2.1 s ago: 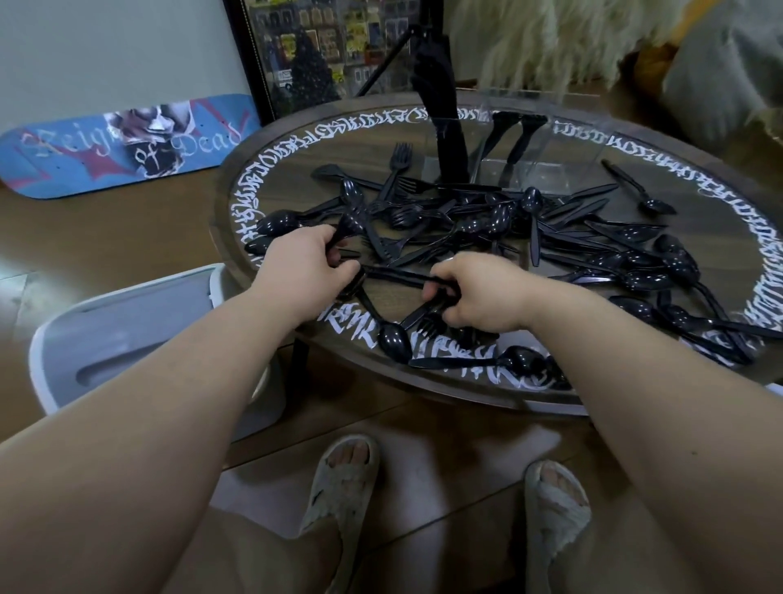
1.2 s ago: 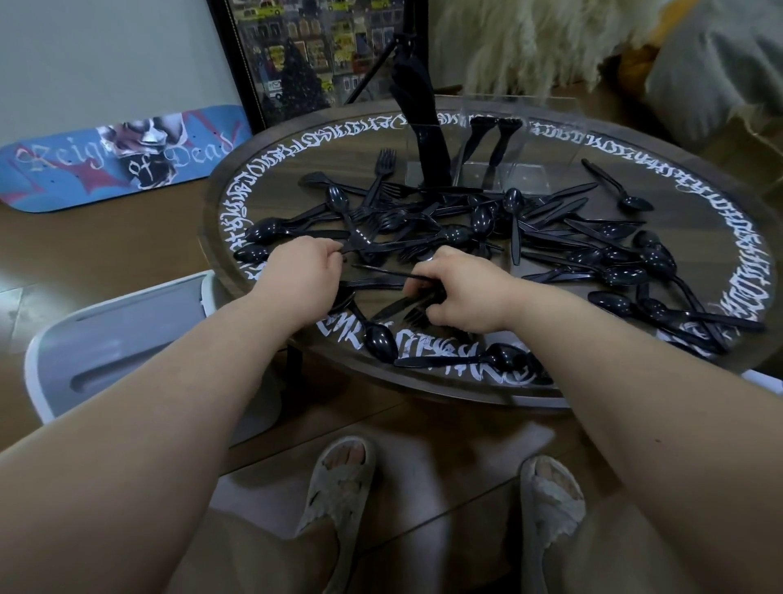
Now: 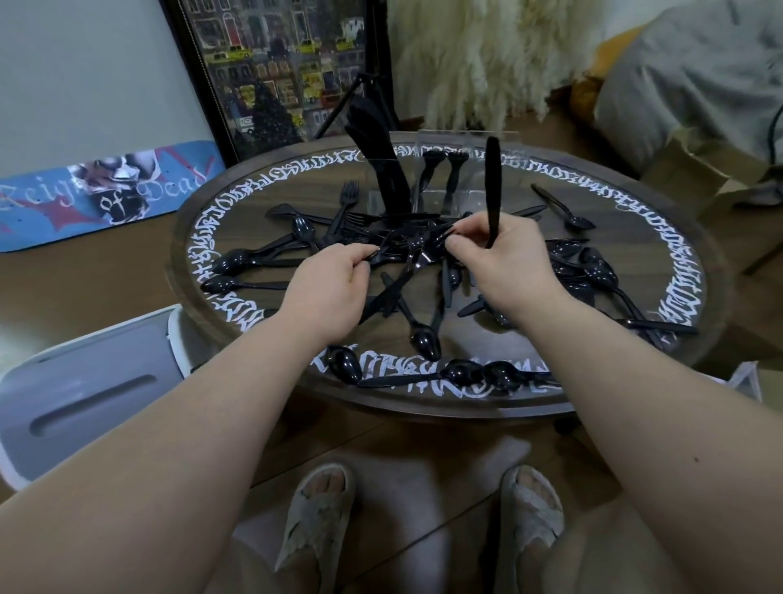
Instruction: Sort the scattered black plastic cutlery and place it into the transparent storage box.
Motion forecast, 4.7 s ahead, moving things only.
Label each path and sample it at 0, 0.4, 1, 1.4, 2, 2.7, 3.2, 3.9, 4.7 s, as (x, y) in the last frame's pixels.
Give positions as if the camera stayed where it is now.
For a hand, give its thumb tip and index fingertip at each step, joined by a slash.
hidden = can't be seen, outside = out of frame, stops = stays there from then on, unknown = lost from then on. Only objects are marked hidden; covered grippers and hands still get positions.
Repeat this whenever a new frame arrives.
bunch of black plastic forks: (401, 249) (410, 256) (373, 241) (406, 261) (408, 267) (413, 261) (408, 260) (502, 154) (450, 178)
black plastic knife: (493, 196) (497, 193) (438, 250) (426, 277) hidden hidden hidden hidden hidden
left hand: (361, 254)/(373, 237) (396, 270)/(412, 268) (351, 257)/(366, 234) (397, 263)/(402, 263) (388, 273)/(394, 260) (399, 267)/(407, 261) (388, 268)/(398, 250) (391, 207)/(393, 164) (407, 193)/(416, 159)
right hand: (448, 237)/(447, 237) (444, 238)/(455, 239) (452, 265)/(443, 288) (462, 276)/(444, 261) (461, 252)/(451, 246) (444, 249)/(431, 229) (453, 242)/(441, 230) (564, 133)/(557, 117) (493, 160)/(473, 131)

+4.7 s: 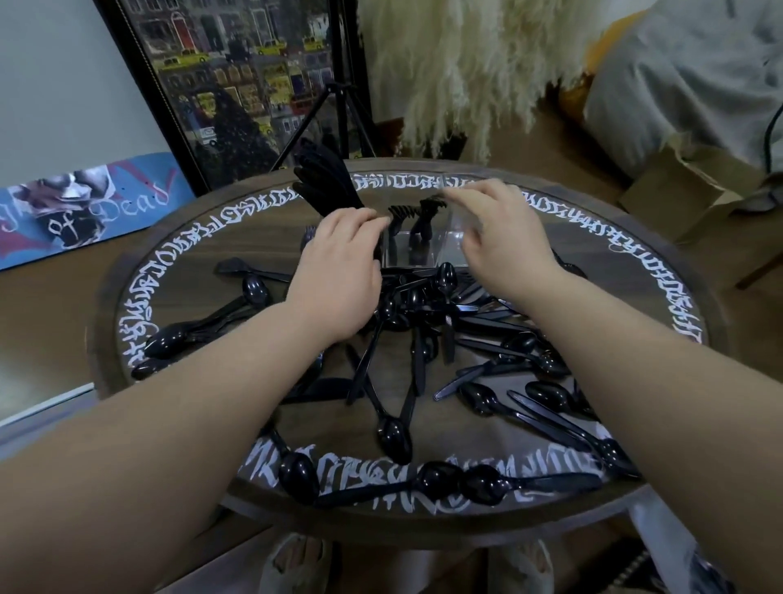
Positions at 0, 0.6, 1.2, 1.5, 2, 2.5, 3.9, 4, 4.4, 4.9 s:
black plastic fork: hidden hidden hidden hidden hidden hidden (494, 287) (480, 290) (488, 328) (484, 325)
bunch of black plastic forks: hidden hidden hidden hidden (502, 293) (551, 280) (575, 305) (577, 307) (592, 327) (568, 331)
left hand: (371, 259)/(381, 215) (439, 351)/(443, 311) (416, 354)/(437, 320) (411, 354)/(422, 332) (447, 371)/(447, 324) (435, 352)/(439, 322) (447, 287)/(446, 293) (434, 298)/(433, 302) (465, 335)/(450, 342) (445, 321)/(441, 327)
right hand: (471, 220)/(447, 184) (506, 280)/(489, 265) (478, 285)/(474, 280) (490, 281)/(489, 280) (493, 317)/(497, 299) (544, 285)/(551, 278) (614, 280)/(580, 304) (602, 294)/(580, 315) (598, 329)/(583, 351) (560, 329)/(559, 343)

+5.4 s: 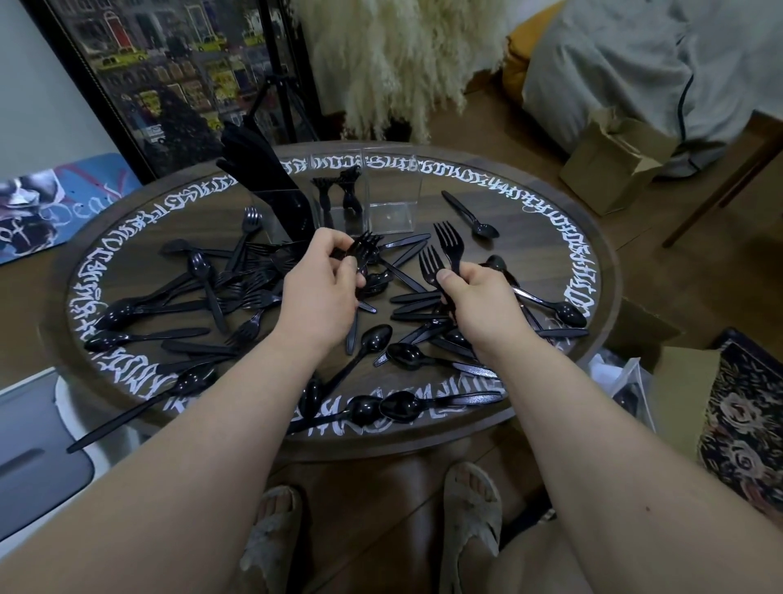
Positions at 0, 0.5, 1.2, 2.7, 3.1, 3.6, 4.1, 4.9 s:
black plastic fork: (352, 257) (367, 271) hidden hidden hidden hidden hidden hidden
bunch of black plastic forks: (447, 272) (419, 274) (405, 273) (389, 278) (380, 237) (354, 149) (350, 191) (349, 195)
left hand: (345, 255)/(353, 242) (365, 271)/(379, 244) (386, 292)/(401, 278) (362, 278)/(379, 268) (330, 255)/(339, 225) (325, 196)/(322, 155) (316, 201)/(314, 156) (296, 328)/(278, 301)
right hand: (440, 269)/(430, 287) (405, 266)/(407, 281) (409, 270)/(419, 269) (428, 261)/(415, 248) (424, 228)/(418, 208) (368, 123)/(358, 114) (351, 175)/(351, 161) (368, 290)/(357, 279)

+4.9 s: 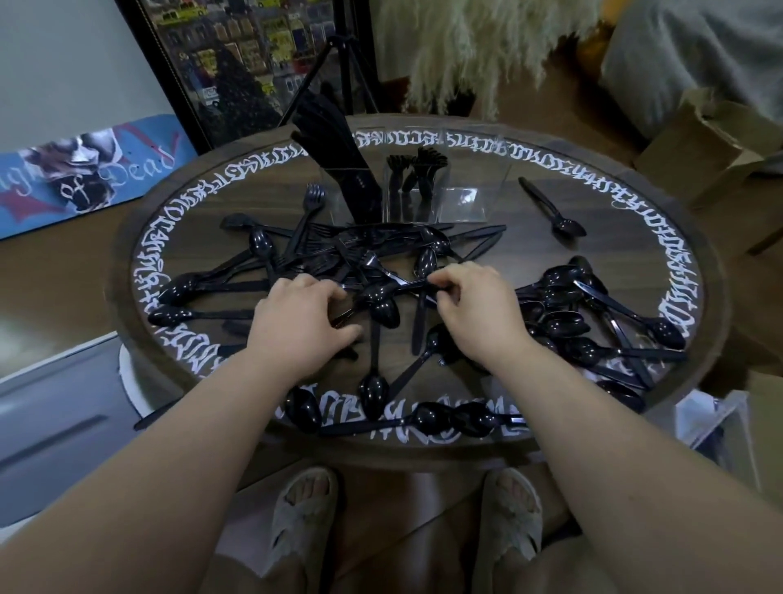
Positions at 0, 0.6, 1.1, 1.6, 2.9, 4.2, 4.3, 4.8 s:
bunch of black plastic forks: hidden (383, 300) (359, 279) (356, 284) (374, 250) (421, 252) (422, 251) (403, 259)
left hand: (361, 321)/(342, 289) (347, 331)/(352, 321) (326, 300)/(322, 268) (333, 297)/(339, 276) (336, 254)/(360, 252) (392, 290)/(387, 292) (391, 289)/(385, 292) (373, 283)/(378, 289)
right hand: (441, 286)/(428, 272) (418, 283)/(398, 275) (403, 282)/(400, 277) (361, 299)/(373, 287) (399, 265)/(394, 239) (401, 239)/(405, 255) (404, 236)/(412, 239) (436, 243)/(418, 249)

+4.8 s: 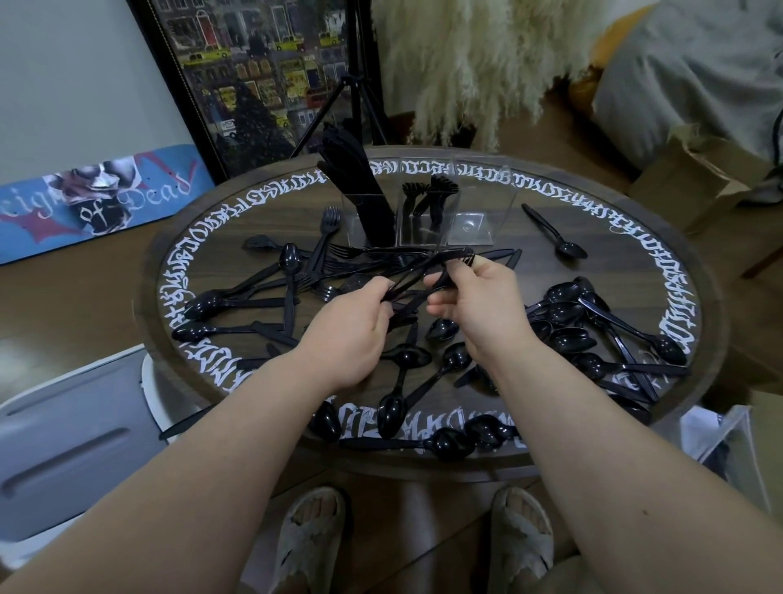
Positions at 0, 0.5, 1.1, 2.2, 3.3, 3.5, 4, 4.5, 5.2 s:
bunch of black plastic forks: (420, 277) (424, 283) (423, 283) (406, 274) (413, 283) (418, 277) (486, 134) (417, 200) (419, 202)
left hand: (391, 299)/(395, 304) (409, 297)/(398, 310) (409, 295)/(402, 299) (399, 292)/(378, 298) (392, 295)/(400, 272) (395, 294)/(411, 260) (389, 225)/(383, 176) (388, 236)/(389, 186) (386, 313)/(391, 288)
right hand: (450, 262)/(434, 267) (448, 241)/(439, 257) (451, 245)/(453, 275) (440, 261)/(443, 257) (455, 257)/(450, 255) (459, 258)/(449, 249) (537, 116)/(532, 95) (425, 175)/(418, 165) (431, 280)/(447, 269)

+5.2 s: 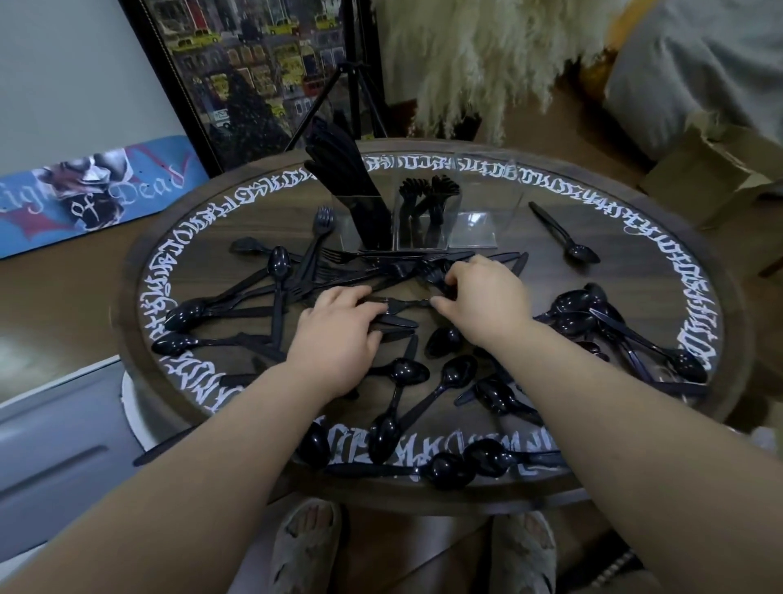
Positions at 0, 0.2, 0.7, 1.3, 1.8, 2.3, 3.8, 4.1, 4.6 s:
black plastic fork: hidden (360, 281) (379, 303) (366, 304) (363, 271) (386, 325) (401, 380) (391, 365) (398, 337)
black plastic fork: (434, 274) (425, 287) (429, 250) (424, 265) (427, 257) (427, 322) (422, 319) (416, 318) (447, 314)
left hand: (381, 324)/(387, 296) (371, 323)/(386, 299) (369, 316)/(373, 290) (362, 305)/(356, 284) (358, 282)/(351, 280) (371, 318)/(390, 318) (406, 410)/(381, 395) (380, 372)/(365, 380) (398, 311)/(400, 344)
right hand: (430, 288)/(448, 275) (434, 296)/(441, 294) (436, 264)/(443, 258) (417, 274)/(424, 267) (413, 259)/(428, 273) (425, 321)/(403, 282) (417, 346)/(443, 341) (430, 335)/(443, 343) (402, 353)/(403, 351)

